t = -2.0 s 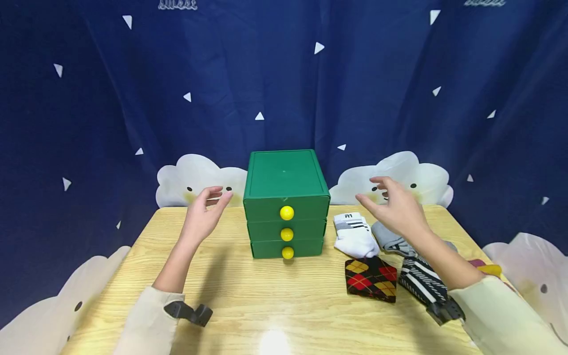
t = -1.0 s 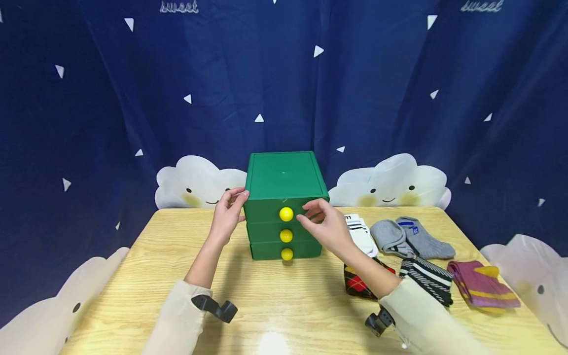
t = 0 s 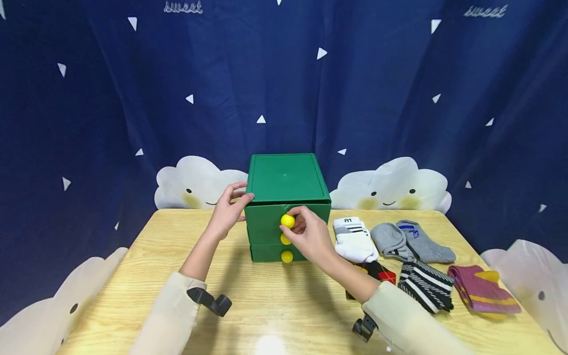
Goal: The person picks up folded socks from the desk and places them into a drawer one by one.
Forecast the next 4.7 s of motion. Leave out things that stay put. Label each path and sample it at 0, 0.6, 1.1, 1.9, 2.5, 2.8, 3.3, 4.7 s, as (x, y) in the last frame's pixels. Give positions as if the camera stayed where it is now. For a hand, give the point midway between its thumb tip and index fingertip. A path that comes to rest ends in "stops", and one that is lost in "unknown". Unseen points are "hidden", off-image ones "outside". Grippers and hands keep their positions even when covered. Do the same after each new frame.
green drawer with yellow knob: (288, 217) (289, 235) (288, 257) (288, 271) (293, 271) stops
right hand: (287, 222) (287, 244) (288, 269) (288, 284) (292, 285) (294, 284) (324, 249) (371, 234)

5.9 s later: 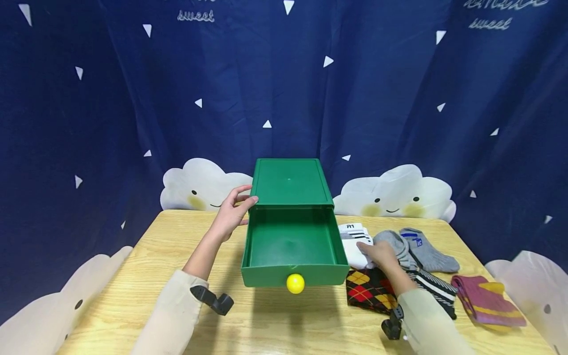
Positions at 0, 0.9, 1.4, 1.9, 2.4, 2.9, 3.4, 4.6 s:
white socks with black stripes: (357, 247) (360, 245) (360, 243) (368, 236) (382, 232) (392, 226) (400, 224) (342, 243)
right hand: (366, 249) (364, 245) (367, 231) (374, 224) (383, 218) (391, 212) (397, 206) (340, 211)

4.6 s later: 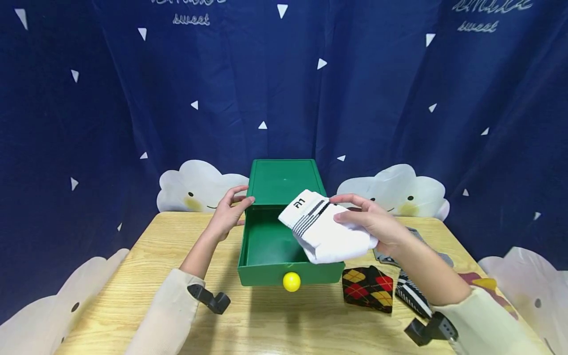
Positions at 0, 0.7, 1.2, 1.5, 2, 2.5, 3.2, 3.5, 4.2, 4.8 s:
white socks with black stripes: (326, 229) (299, 235) (283, 232) (280, 231) (278, 237) (274, 233) stops
right hand: (334, 209) (308, 217) (292, 217) (294, 215) (293, 228) (289, 220) (290, 216) (291, 219) (304, 217) (344, 216)

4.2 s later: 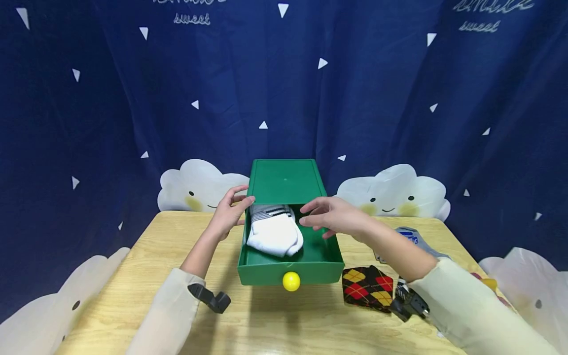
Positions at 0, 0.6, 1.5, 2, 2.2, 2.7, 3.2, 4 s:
right hand: (304, 217) (344, 216) (359, 259) (359, 273) (360, 275) (361, 278) (363, 280) (359, 262)

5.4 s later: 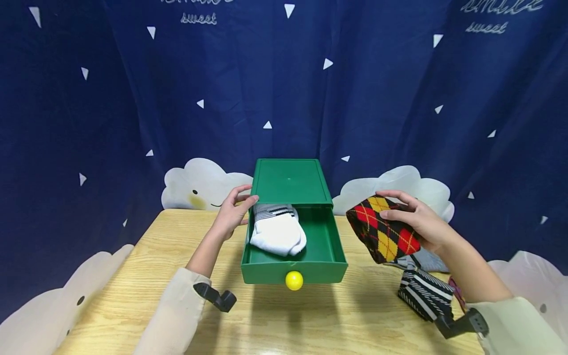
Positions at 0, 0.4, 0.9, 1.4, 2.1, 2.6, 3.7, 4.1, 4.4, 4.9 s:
red, yellow and black argyle socks: (383, 230) (360, 223) (322, 226) (309, 236) (302, 236) (302, 237) (307, 234) stops
right hand: (381, 201) (357, 194) (321, 200) (304, 214) (306, 220) (308, 222) (310, 228) (305, 269) (295, 289) (291, 279)

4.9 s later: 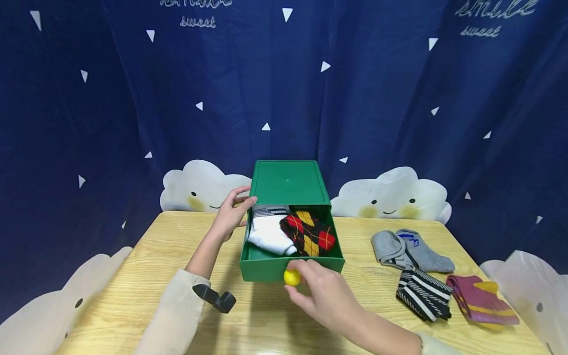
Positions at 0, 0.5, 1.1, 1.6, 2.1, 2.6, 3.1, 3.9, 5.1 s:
green drawer with yellow knob: (292, 269) (292, 251) (290, 234) (289, 224) (288, 217) stops
green drawer with yellow knob: hidden hidden hidden (285, 240) (285, 240) (285, 240) (287, 239) (288, 250) (289, 282)
right hand: (290, 280) (291, 259) (290, 241) (289, 230) (289, 220) (295, 232) (288, 239) (288, 255) (289, 291)

